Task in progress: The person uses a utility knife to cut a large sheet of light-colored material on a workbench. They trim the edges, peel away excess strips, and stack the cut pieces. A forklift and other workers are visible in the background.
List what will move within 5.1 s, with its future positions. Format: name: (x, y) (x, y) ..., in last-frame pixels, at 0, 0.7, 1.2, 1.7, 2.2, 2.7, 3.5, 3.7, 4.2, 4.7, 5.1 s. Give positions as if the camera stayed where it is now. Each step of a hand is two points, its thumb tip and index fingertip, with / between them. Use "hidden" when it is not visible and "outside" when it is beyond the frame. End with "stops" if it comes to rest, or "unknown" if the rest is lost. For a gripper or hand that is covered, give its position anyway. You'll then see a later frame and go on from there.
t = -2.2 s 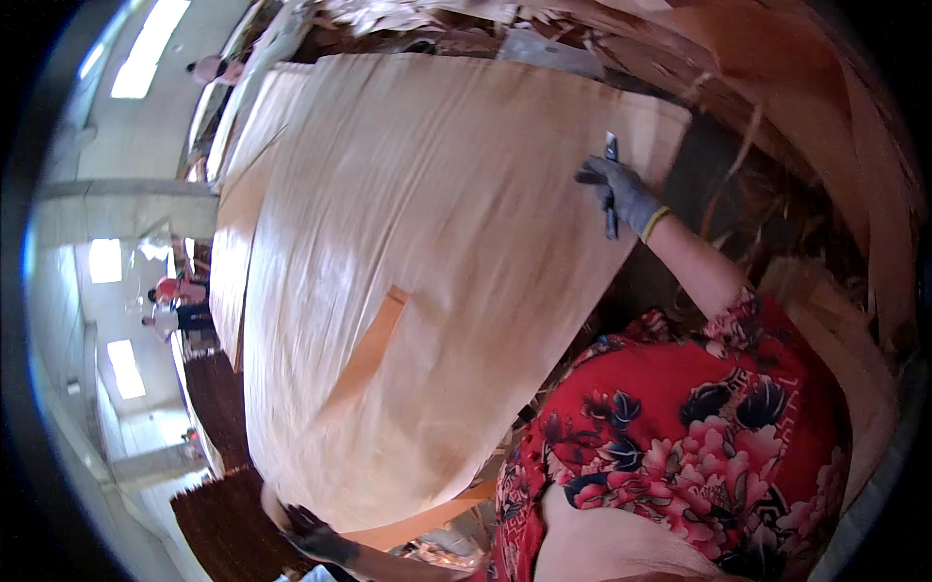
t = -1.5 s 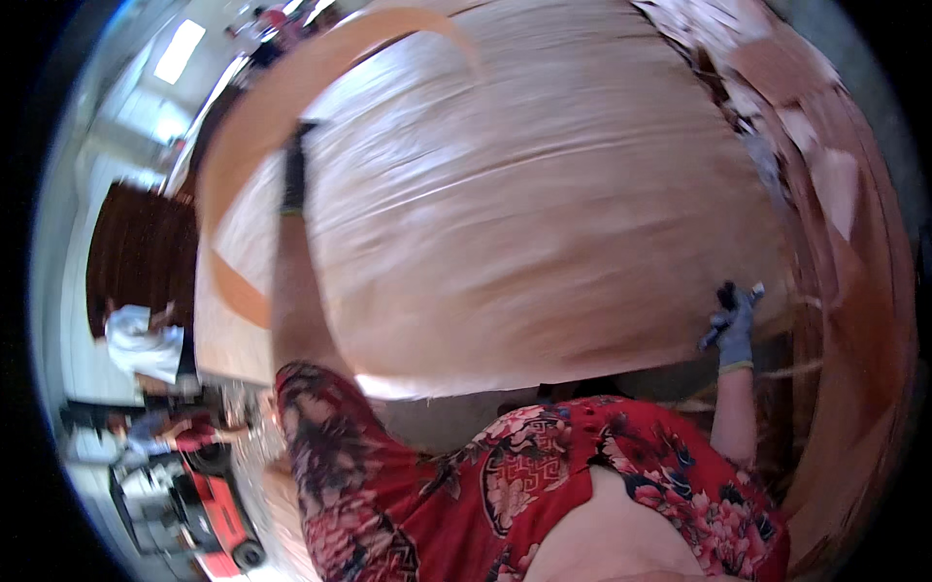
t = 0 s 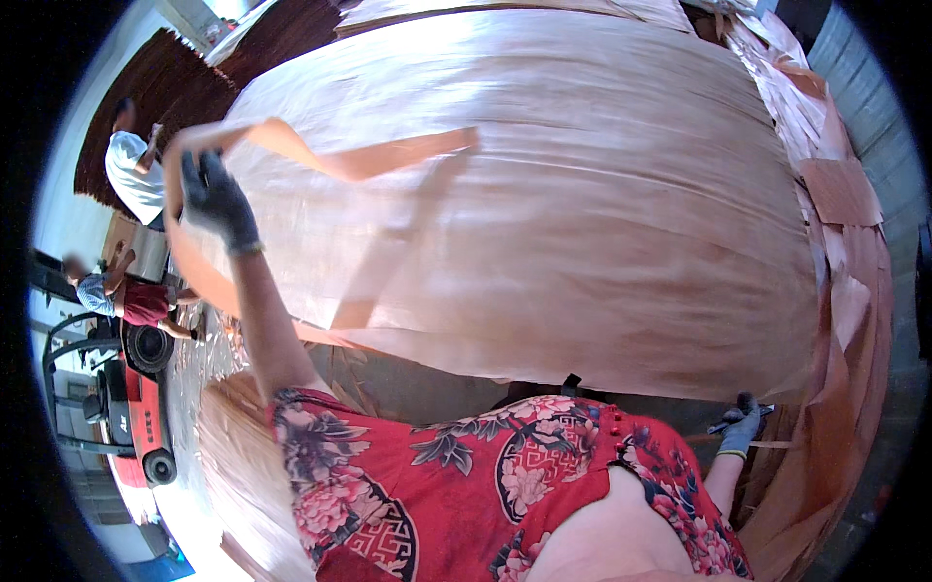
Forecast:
utility knife: (740, 419) (687, 469) (701, 508) (675, 555) (711, 514) (798, 435) (783, 285) (773, 267) (754, 256) (738, 223) (727, 227)
long orange veneer strip: (181, 148) (510, 172) (465, 180) stops
large pale veneer sheet: (524, 167) (524, 167) (524, 167) (524, 167) (524, 167) (524, 167) (524, 167) (617, 147) (609, 143) (590, 131) (583, 134)
left hand: (209, 154)/(207, 153) (489, 188)/(489, 184) (472, 362)/(453, 321) (647, 381)/(650, 338) (703, 367)/(708, 334) (696, 378)/(702, 348) (756, 359)/(746, 333) (747, 347)/(739, 330) (751, 363)/(748, 344) (726, 370)/(719, 362) (728, 370)/(721, 355)
right hand: (751, 397)/(747, 393) (702, 453)/(696, 451) (718, 491)/(712, 486) (695, 543)/(688, 537) (729, 512)/(724, 509) (804, 419)/(798, 417) (779, 263)/(772, 268) (778, 249)/(764, 251) (751, 226)/(740, 236) (732, 220)/(734, 228) (723, 225)/(716, 228)

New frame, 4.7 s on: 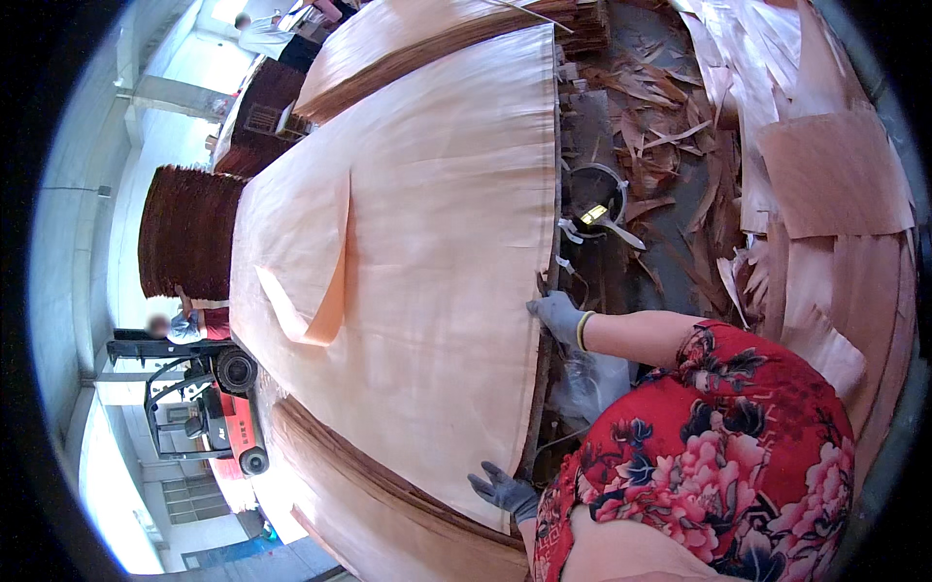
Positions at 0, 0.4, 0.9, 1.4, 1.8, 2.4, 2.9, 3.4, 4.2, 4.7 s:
utility knife: (546, 300) (553, 296) (547, 296) (550, 295) (564, 304) (572, 292) (502, 310) (469, 387) (481, 349) (448, 367)
large pale veneer sheet: (371, 247) (372, 250) (375, 248) (378, 252) (406, 357) (397, 291) (356, 272) stops
left hand: (503, 470)/(475, 466) (511, 470)/(495, 456) (513, 471)/(494, 459) (516, 488)/(490, 479) (521, 500)/(504, 494) (536, 492)/(512, 484) (552, 495)/(511, 499) (545, 499)/(490, 499) (469, 547)/(471, 535) (498, 570)/(498, 571)
right hand: (525, 304)/(534, 311) (532, 301)/(538, 299) (529, 304)/(536, 308) (529, 302)/(533, 311) (537, 288)/(539, 293) (548, 279)/(553, 285) (501, 313)/(500, 315) (457, 393)/(462, 393) (481, 351)/(475, 341) (445, 366)/(441, 357)

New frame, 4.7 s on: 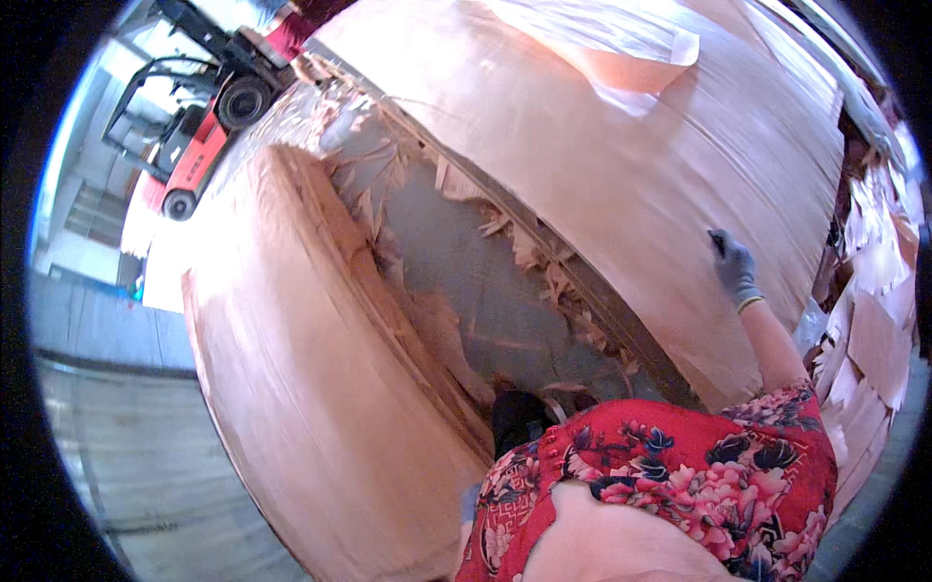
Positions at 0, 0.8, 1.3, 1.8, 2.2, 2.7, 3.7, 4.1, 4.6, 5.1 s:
utility knife: (718, 244) (676, 166) (766, 174) (786, 281) (774, 236) (758, 182) outside outside outside (462, 46)
long orange veneer strip: (612, 65) (612, 65) (762, 164) (773, 250) (759, 186) (737, 133) outside outside outside (396, 66)
left hand: (483, 485)/(481, 487) (363, 279)/(366, 272) (169, 251)/(154, 241) (207, 275)/(202, 267) (195, 285)/(189, 279) (191, 223)/(188, 217) (146, 142)/(143, 142) (206, 50)/(209, 45) (332, 0)/outside (324, 16)/(328, 13)
right hand: (718, 243)/(717, 234) (667, 158)/(672, 138) (775, 175)/(774, 173) (784, 280)/(789, 281) (766, 234)/(772, 234) (749, 173)/(756, 165) outside outside outside (478, 34)/(475, 36)

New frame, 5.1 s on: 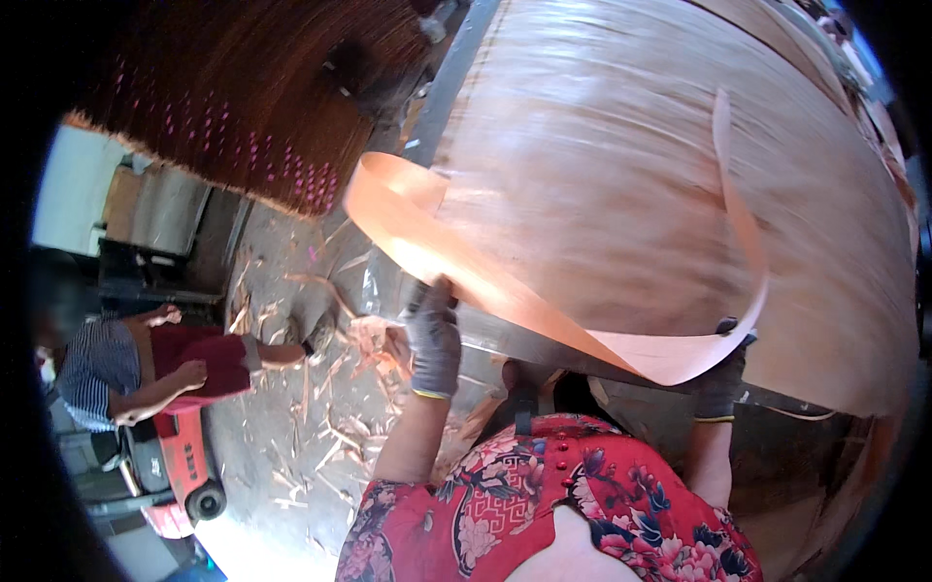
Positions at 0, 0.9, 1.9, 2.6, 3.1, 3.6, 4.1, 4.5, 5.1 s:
utility knife: (732, 346) (781, 395) (784, 387) (794, 413) (783, 423) (789, 418) (805, 420) (631, 332) (560, 320)
long orange veneer strip: (641, 356) (625, 343) (671, 341) (609, 329) (620, 357) (633, 360) (610, 337) (609, 329) (648, 337)
left hand: (442, 281)/(442, 271) (463, 319)/(466, 312) (457, 317)/(464, 312) (480, 333)/(491, 337) (456, 331)/(466, 334) (453, 326)/(462, 331) (480, 335)/(489, 342) (489, 330)/(498, 339) (451, 316)/(419, 298)
right hand: (750, 339)/(733, 326) (793, 379)/(788, 376) (800, 371)/(797, 375) (807, 398)/(803, 407) (801, 394)/(796, 398) (795, 398)/(792, 405) (815, 393)/(805, 403) (629, 303)/(618, 310) (542, 304)/(542, 311)

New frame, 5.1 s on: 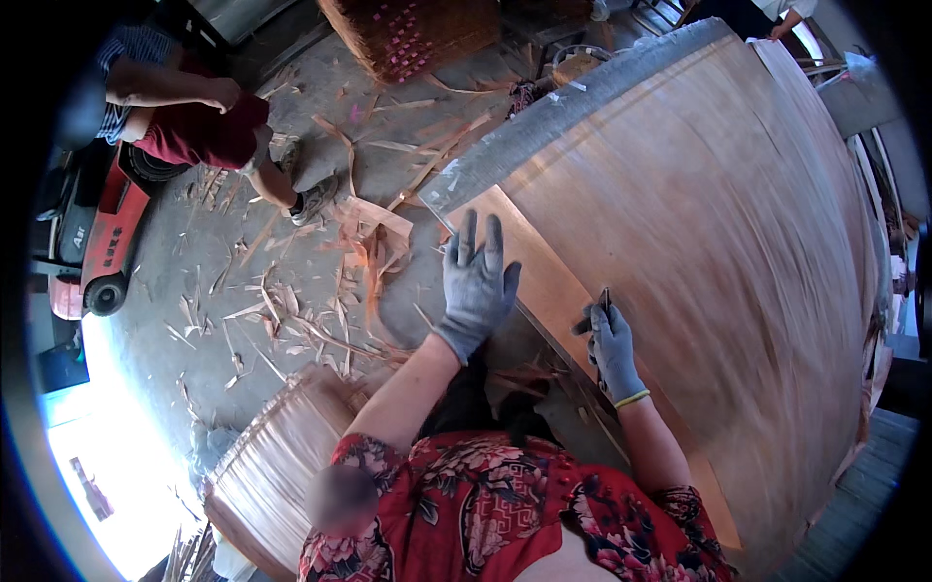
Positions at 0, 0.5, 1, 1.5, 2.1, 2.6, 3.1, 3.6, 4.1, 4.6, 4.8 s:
utility knife: (601, 332) (571, 256) (554, 243) (549, 244) (589, 296) (598, 338) (667, 423) (674, 436) (677, 441) (714, 511) (717, 528)
long orange veneer strip: (641, 390) (635, 459) stops
left hand: (515, 264)/(498, 225) (518, 245)/(512, 203) (519, 246)/(510, 203) (519, 245)/(513, 204) (513, 247)/(506, 203) (538, 272)/(543, 228) (518, 255)/(528, 214) (594, 326)/(598, 290) (620, 377)/(630, 338) (584, 335)/(594, 299) (576, 331)/(589, 295)
right hand: (596, 308)/(589, 313) (567, 264)/(578, 263) (552, 250)/(567, 246) (558, 267)/(562, 257) (600, 314)/(600, 308) (586, 325)/(592, 320) (657, 410)/(659, 409) (665, 423)/(667, 421) (671, 437)/(674, 433) (712, 505)/(714, 501) (715, 522)/(717, 519)

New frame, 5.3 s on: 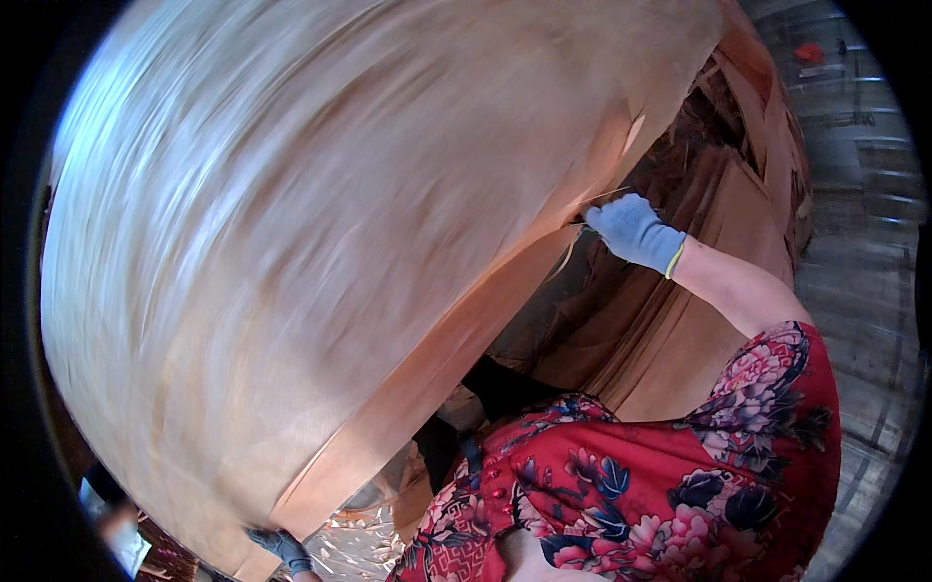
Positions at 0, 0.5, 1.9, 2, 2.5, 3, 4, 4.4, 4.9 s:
utility knife: (604, 208) (616, 187) (616, 318) (522, 370) (295, 462) (292, 454) (301, 577) outside (267, 575)
small veneer offcut: (612, 150) (603, 141) (635, 252) (635, 252) hidden hidden hidden hidden hidden
left hand: (274, 524)/(247, 527) (271, 501)/(242, 508) (285, 492)/(254, 496) (287, 495)/(255, 500) (288, 491)/(253, 497) (278, 541)/(248, 550) (249, 552)/(231, 546) (256, 563)/(244, 555) (252, 556)/(247, 552)
right hand: (601, 222)/(594, 216) (610, 196)/(610, 172) (608, 303)/(604, 308) (516, 370)/(508, 361) (281, 461)/(292, 461) (282, 454)/(293, 455) (288, 573)/(290, 569) outside/(286, 581) (272, 580)/(273, 577)

